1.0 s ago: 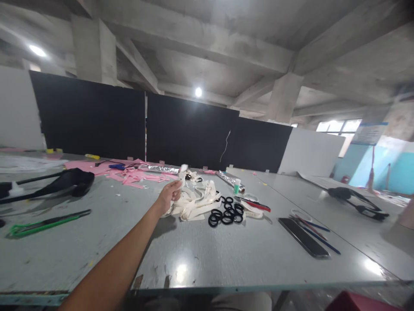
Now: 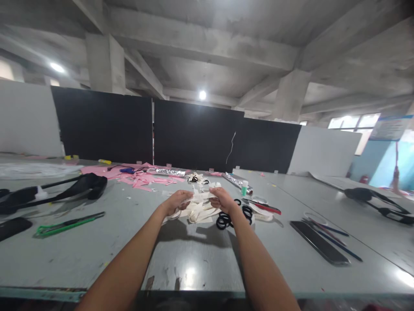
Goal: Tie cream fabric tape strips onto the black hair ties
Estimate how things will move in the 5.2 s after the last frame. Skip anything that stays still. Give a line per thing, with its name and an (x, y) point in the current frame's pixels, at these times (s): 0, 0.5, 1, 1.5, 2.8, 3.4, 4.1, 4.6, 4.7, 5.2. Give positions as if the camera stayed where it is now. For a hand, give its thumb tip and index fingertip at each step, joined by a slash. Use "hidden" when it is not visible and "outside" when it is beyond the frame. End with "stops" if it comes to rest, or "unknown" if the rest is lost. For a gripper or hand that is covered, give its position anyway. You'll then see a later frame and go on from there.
cream fabric tape strip: (199, 195) (199, 187) (202, 184) (199, 193) (196, 192) (192, 199) (194, 199) (194, 204) stops
left hand: (194, 193)/(188, 199) (182, 182)/(173, 192) (184, 183)/(192, 189) (187, 186)/(192, 191) (188, 182)/(189, 186) (188, 184)/(191, 185) (186, 185)/(189, 181) (196, 189)/(200, 188) stops
right hand: (209, 189)/(214, 196) (220, 183)/(224, 192) (222, 183)/(225, 191) (210, 191)/(209, 199) (208, 183)/(204, 186) (200, 188)/(199, 191) (201, 187)/(198, 190) (194, 191)/(198, 199) (194, 192)/(198, 199) (196, 192)/(194, 197)

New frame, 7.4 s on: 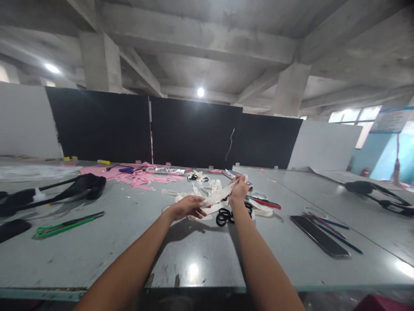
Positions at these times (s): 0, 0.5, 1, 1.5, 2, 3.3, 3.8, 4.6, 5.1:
cream fabric tape strip: (219, 195) (217, 197) (217, 197) (217, 200) (218, 199) (199, 197) (196, 199) stops
left hand: (205, 205)/(209, 203) (207, 208)/(208, 210) (206, 201)/(203, 205) (210, 205)/(207, 210) (212, 211)/(207, 211) (195, 186)/(200, 187) (197, 188)/(197, 195) (191, 189)/(187, 191) (186, 184)/(185, 188)
right hand: (244, 174)/(237, 177) (237, 173)/(230, 177) (238, 173)/(230, 177) (238, 173)/(230, 177) (238, 173)/(230, 177) (199, 185)/(198, 190) (194, 194)/(193, 193) (206, 181)/(202, 191) (208, 180)/(205, 182)

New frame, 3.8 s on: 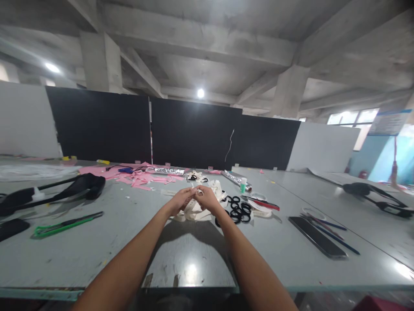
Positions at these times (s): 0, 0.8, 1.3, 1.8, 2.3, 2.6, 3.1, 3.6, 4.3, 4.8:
left hand: (196, 189)/(197, 195) (190, 189)/(187, 191) (185, 184)/(185, 189) (184, 181)/(186, 187) (188, 185)/(188, 187) (184, 183)/(184, 187) (189, 183)/(187, 183) (189, 185)/(186, 183) (193, 193)/(194, 189) (197, 197)/(194, 182)
right hand: (193, 194)/(192, 193) (205, 181)/(201, 192) (208, 180)/(205, 183) (201, 183)/(199, 188) (199, 185)/(201, 187) (199, 185)/(200, 187) (194, 189)/(193, 186) (196, 189)/(195, 185) (194, 190)/(191, 190) (198, 188)/(197, 190)

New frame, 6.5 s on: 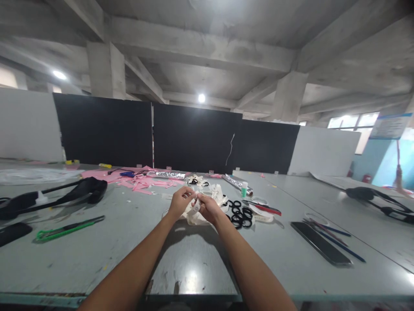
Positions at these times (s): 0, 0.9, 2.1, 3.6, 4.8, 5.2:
left hand: (196, 194)/(194, 194) (194, 193)/(193, 194) (196, 195)/(193, 196) (196, 195)/(192, 196) (188, 190)/(186, 192) (190, 190)/(188, 191)

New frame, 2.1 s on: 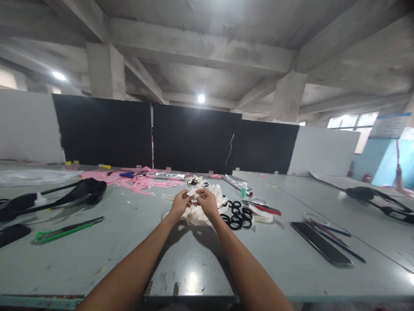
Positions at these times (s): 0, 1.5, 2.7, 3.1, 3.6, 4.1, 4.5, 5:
left hand: (195, 195)/(192, 196) (195, 195)/(191, 197) (188, 191)/(185, 192) (190, 191)/(187, 191) (191, 194)/(187, 190) (194, 198)/(190, 194) (194, 195)/(192, 198) (194, 198)/(194, 199)

